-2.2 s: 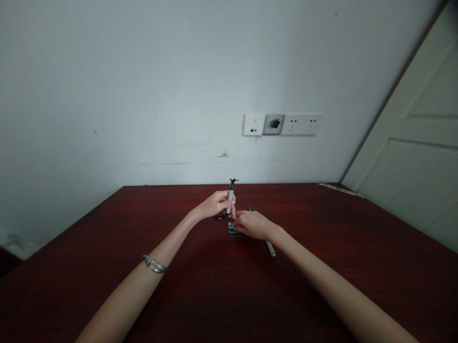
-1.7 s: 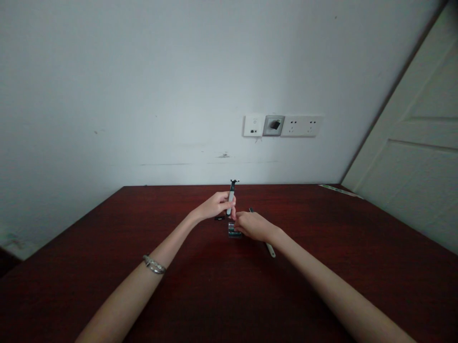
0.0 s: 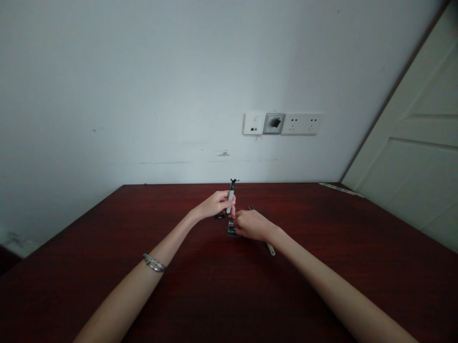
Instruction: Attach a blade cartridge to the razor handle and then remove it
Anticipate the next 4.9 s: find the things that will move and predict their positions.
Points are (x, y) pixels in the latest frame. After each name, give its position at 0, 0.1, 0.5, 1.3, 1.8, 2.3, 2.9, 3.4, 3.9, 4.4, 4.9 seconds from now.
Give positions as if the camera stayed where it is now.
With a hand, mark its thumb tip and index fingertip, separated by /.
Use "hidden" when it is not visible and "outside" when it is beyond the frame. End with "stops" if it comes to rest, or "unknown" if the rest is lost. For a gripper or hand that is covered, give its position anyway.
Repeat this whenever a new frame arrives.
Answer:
grey and black razor handle: (231, 197) (231, 197) (229, 194) (232, 186) (235, 183) (237, 184) (240, 186) (239, 185) (238, 184) (239, 184) (241, 187)
black and green blade cartridge: hidden (233, 225) (234, 223) (250, 184) (251, 184) (249, 188) (251, 189) (250, 186) (251, 185) (250, 183) (250, 189)
left hand: (239, 202)/(234, 205) (239, 202)/(234, 205) (238, 198)/(233, 201) (240, 189)/(237, 192) (244, 186)/(241, 189) (246, 187)/(244, 191) (249, 190)/(245, 194) (248, 191)/(245, 192) (248, 188)/(246, 190) (249, 189)/(246, 191) (249, 192)/(248, 194)
right hand: (238, 228)/(239, 230) (239, 227)/(239, 230) (241, 226)/(239, 227) (256, 185)/(253, 187) (257, 187)/(255, 186) (255, 191)/(253, 187) (255, 190)/(252, 187) (255, 187)/(253, 182) (251, 188)/(250, 191) (251, 185)/(250, 187) (254, 184)/(251, 182)

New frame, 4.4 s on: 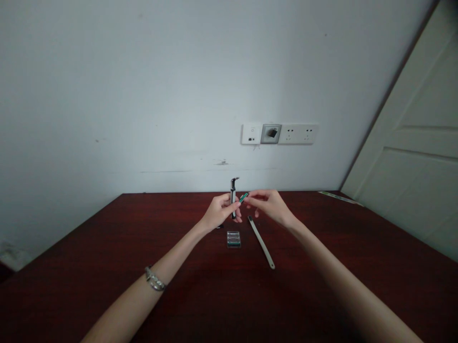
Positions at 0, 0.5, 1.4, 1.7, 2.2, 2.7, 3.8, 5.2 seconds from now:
grey and black razor handle: (233, 198) (235, 200) (233, 207) (235, 210) stops
black and green blade cartridge: (244, 197) (244, 202) (249, 192) (249, 193) (248, 192) (247, 190) (234, 190) (235, 189)
left hand: (242, 203)/(240, 205) (243, 206)/(242, 208) (245, 217)/(237, 215) (247, 218)/(238, 216) (241, 208)/(240, 215) (247, 210)/(251, 209) (237, 200)/(245, 216) (236, 200)/(245, 215)
right hand: (245, 199)/(245, 201) (247, 198)/(245, 195) (254, 189)/(254, 192) (253, 188)/(253, 192) (253, 190)/(251, 192) (253, 188)/(252, 191) (241, 187)/(240, 189) (243, 188)/(241, 190)

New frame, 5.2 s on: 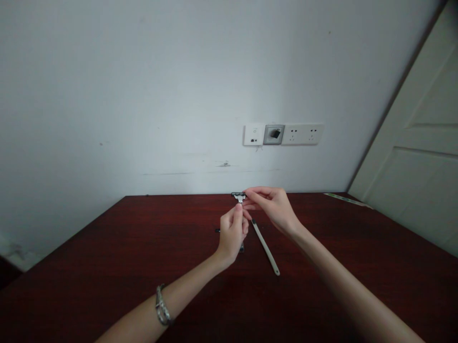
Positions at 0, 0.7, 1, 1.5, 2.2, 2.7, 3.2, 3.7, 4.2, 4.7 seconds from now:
left hand: (239, 204)/(248, 220) (240, 204)/(249, 220) (240, 203)/(249, 219) (241, 203)/(247, 220) (243, 204)/(248, 220) (242, 204)/(248, 219) (241, 204)/(250, 219) (238, 202)/(247, 214) (242, 203)/(246, 206) (244, 204)/(241, 203)
right hand: (247, 192)/(244, 194) (248, 192)/(245, 195) (247, 193)/(244, 196) (248, 193)/(243, 197) (250, 195)/(241, 198) (249, 195)/(243, 196) (250, 194)/(244, 193) (260, 189)/(254, 188) (264, 195)/(258, 195) (252, 211)/(249, 215)

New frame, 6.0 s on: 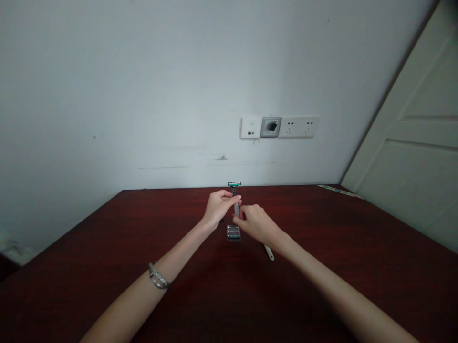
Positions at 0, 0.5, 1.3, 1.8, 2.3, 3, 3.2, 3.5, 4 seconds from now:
grey and black razor handle: (236, 203) (241, 203) (219, 245) (222, 242) (221, 242) (219, 246) stops
black and green blade cartridge: (235, 184) (242, 184) (219, 227) (222, 223) (217, 225) stops
black and green blade cartridge: (216, 220) (216, 220) (216, 220) (216, 220) (216, 221) (216, 222) (217, 222) (217, 223) (223, 208)
left hand: (242, 196)/(236, 198) (234, 207)/(235, 207) (210, 204)/(208, 207) (211, 206)/(210, 210) (211, 209)/(210, 212) (211, 223)/(213, 222) (212, 223)/(214, 222) (212, 223)/(214, 222) (217, 210)/(220, 208)
right hand: (236, 216)/(241, 224) (238, 215)/(244, 224) (217, 258)/(223, 258) (220, 253)/(225, 251) (219, 250)/(226, 254) (240, 209)/(254, 223) (246, 207)/(257, 221) (247, 207)/(258, 220) (246, 207)/(244, 212)

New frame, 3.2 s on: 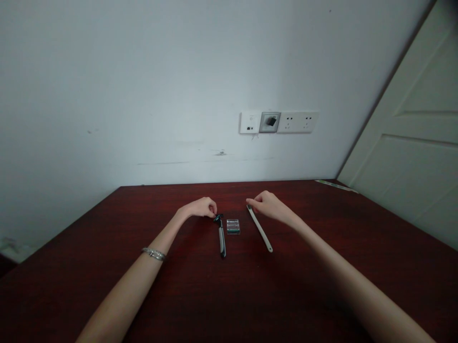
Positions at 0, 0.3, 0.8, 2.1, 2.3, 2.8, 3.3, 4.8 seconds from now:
black and green blade cartridge: (218, 215) (218, 216) (225, 201) (237, 206) (236, 208) (235, 211) (236, 218) (234, 225)
left hand: (213, 217)/(215, 216) (213, 217)/(215, 216) (219, 203)/(222, 202) (235, 204)/(236, 205) (237, 206)/(237, 209) (236, 209)/(236, 212) (237, 209)/(234, 213) (225, 207)/(227, 209)
right hand: (247, 200)/(258, 213) (248, 200)/(259, 213) (247, 200)/(245, 205) (241, 202)/(237, 205) (240, 203)/(236, 205) (240, 206)/(236, 207) (241, 214)/(240, 217) (238, 224)/(237, 225)

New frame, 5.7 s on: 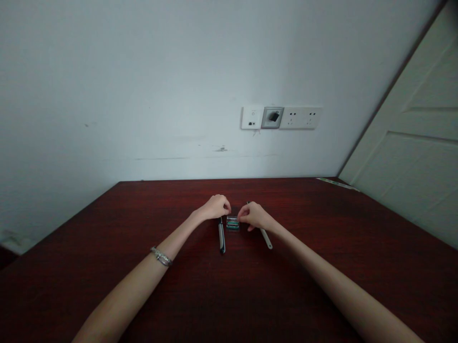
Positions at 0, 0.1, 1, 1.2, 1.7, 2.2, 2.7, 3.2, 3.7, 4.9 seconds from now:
grey and black razor handle: (222, 235) (222, 235) (222, 235) (222, 235) (220, 234) (222, 233) (319, 215) (333, 216) (335, 216) (337, 216)
black and green blade cartridge: (216, 215) (216, 215) (216, 215) (216, 215) (215, 219) (215, 215) (310, 201) (325, 203) stops
black and green blade cartridge: (233, 224) (233, 224) (233, 224) (233, 224) (233, 224) (233, 224) (233, 224) (234, 225) (249, 213) (309, 217)
clear plastic cartridge case: (233, 224) (233, 224) (233, 224) (233, 224) (233, 224) (233, 224) (233, 224) (234, 225) (249, 213) (308, 217)
left hand: (227, 211)/(231, 214) (226, 208)/(230, 211) (202, 188)/(203, 190) (201, 190)/(202, 193) (196, 207)/(197, 210) (198, 206)/(199, 210) (232, 246)/(235, 222) (234, 242)/(233, 226) (254, 229)/(248, 216) (323, 230)/(307, 214)
right hand: (239, 221)/(237, 221) (239, 220)/(237, 220) (248, 219)/(253, 223) (233, 242)/(241, 248) (213, 250)/(222, 249) (222, 245)/(226, 248) (326, 227)/(332, 234) (340, 226)/(345, 232) (343, 226)/(348, 231) (354, 214)/(355, 227)

